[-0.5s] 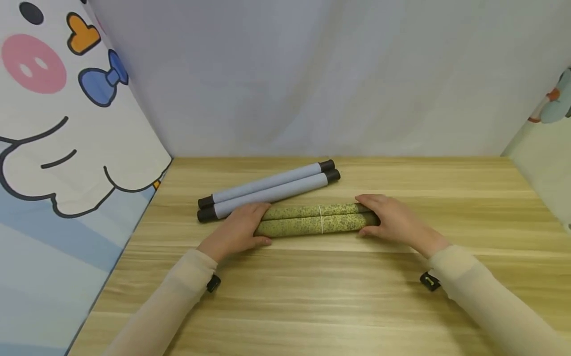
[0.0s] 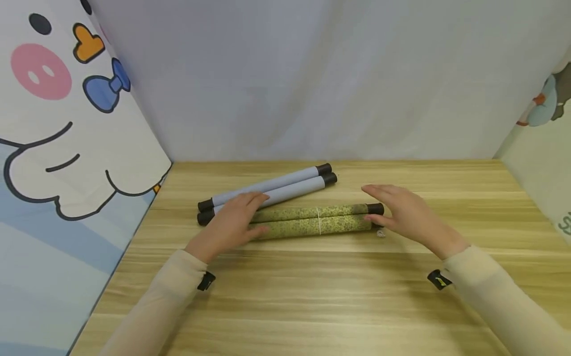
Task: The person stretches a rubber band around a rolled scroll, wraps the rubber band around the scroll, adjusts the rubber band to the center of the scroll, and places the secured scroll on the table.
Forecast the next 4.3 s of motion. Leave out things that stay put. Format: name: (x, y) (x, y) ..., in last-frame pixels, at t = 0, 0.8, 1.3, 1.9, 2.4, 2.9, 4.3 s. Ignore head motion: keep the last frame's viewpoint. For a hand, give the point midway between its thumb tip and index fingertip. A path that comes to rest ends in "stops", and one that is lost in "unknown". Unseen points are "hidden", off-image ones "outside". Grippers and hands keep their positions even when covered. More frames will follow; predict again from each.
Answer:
white rubber band: (381, 233) (381, 233) (381, 233) (365, 226) (321, 229) (324, 230) (316, 243)
right hand: (356, 202) (345, 208) (361, 217) (359, 225) (319, 228) (329, 218) (326, 236)

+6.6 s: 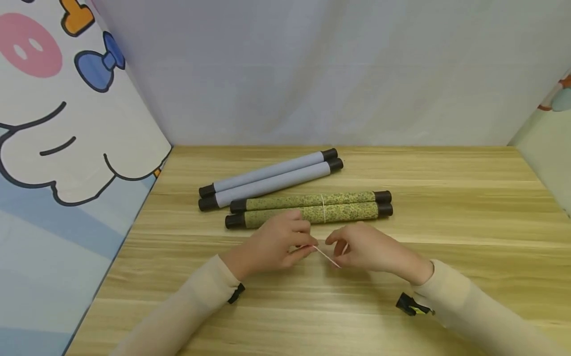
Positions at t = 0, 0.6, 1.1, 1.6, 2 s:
white rubber band: (327, 256) (329, 271) (337, 254) (343, 251) (343, 246)
left hand: (310, 245) (319, 258) (275, 179) (270, 178) (268, 182)
right hand: (324, 250) (325, 263) (328, 252) (334, 248) (333, 247)

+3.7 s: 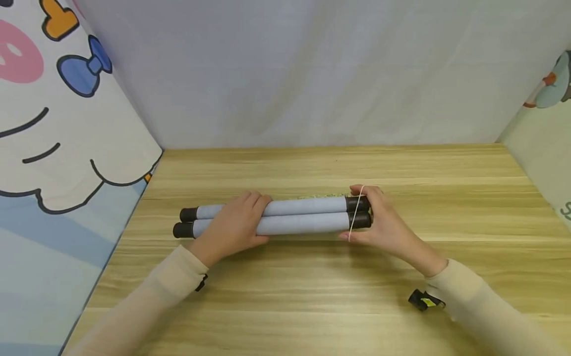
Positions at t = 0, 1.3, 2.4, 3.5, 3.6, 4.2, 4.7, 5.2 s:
light blue rolled scroll: (274, 218) (276, 229) (278, 236) (279, 235) (278, 234) (270, 226) (273, 228) (273, 231)
white rubber band: (355, 214) (347, 236) (355, 242) (360, 230) (355, 231) (355, 233) (358, 232) (358, 243)
left hand: (267, 217) (271, 226) (272, 232) (275, 232) (274, 230) (268, 225) stops
right hand: (339, 211) (352, 214) (348, 217) (339, 213) (335, 221) (340, 219) (344, 215) (355, 212)

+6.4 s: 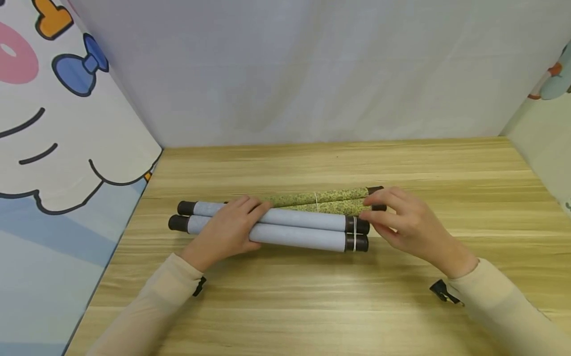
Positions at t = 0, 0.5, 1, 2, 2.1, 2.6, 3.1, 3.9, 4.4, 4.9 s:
light blue rolled scroll: (270, 227) (271, 229) (274, 235) (284, 245) (282, 244) (278, 236) (273, 233) (276, 239) stops
white rubber band: (355, 234) (355, 246) (358, 248) (360, 257) (356, 256) (358, 248) (354, 248) (359, 241) (352, 250) (356, 250)
left hand: (265, 223) (267, 225) (271, 231) (275, 238) (275, 239) (273, 231) (267, 228) (270, 232) stops
right hand: (356, 215) (345, 232) (345, 219) (328, 219) (327, 222) (340, 212) (343, 234) (341, 210) (334, 226) (344, 218)

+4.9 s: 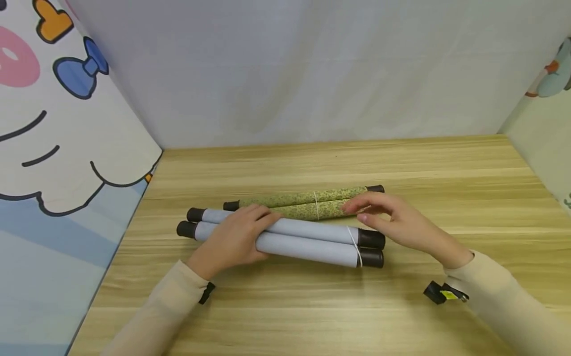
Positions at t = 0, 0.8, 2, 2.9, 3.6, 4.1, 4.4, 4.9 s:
light blue rolled scroll: (281, 237) (273, 231) (274, 219) (269, 217) (292, 227) (290, 225) (283, 221) (301, 222)
white rubber band: (356, 247) (346, 240) (338, 217) (337, 212) (333, 215) (330, 217) (329, 219) (333, 229)
left hand: (274, 232) (271, 228) (269, 217) (265, 215) (285, 223) (284, 222) (279, 221) (294, 221)
right hand: (344, 215) (340, 246) (329, 227) (341, 219) (315, 235) (327, 228) (330, 221) (318, 224)

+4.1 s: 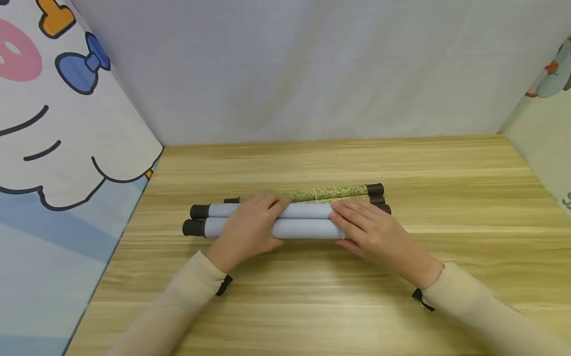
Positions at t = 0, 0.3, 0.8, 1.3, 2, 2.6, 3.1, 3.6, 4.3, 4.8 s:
light blue rolled scroll: (290, 222) (284, 218) (301, 219) (321, 216) (324, 214) (329, 219) (315, 216) (307, 189) (305, 175) (305, 178)
white rubber band: (331, 215) (329, 216) (333, 226) (355, 220) (348, 214) (337, 220) (317, 216) (306, 189) (302, 175) (303, 178)
left hand: (284, 220) (280, 218) (294, 218) (260, 213) (264, 215) (267, 217) (256, 215) (251, 196) (255, 178) (257, 179)
right hand: (327, 225) (330, 218) (318, 221) (345, 212) (343, 211) (333, 218) (347, 213) (365, 185) (345, 167) (345, 167)

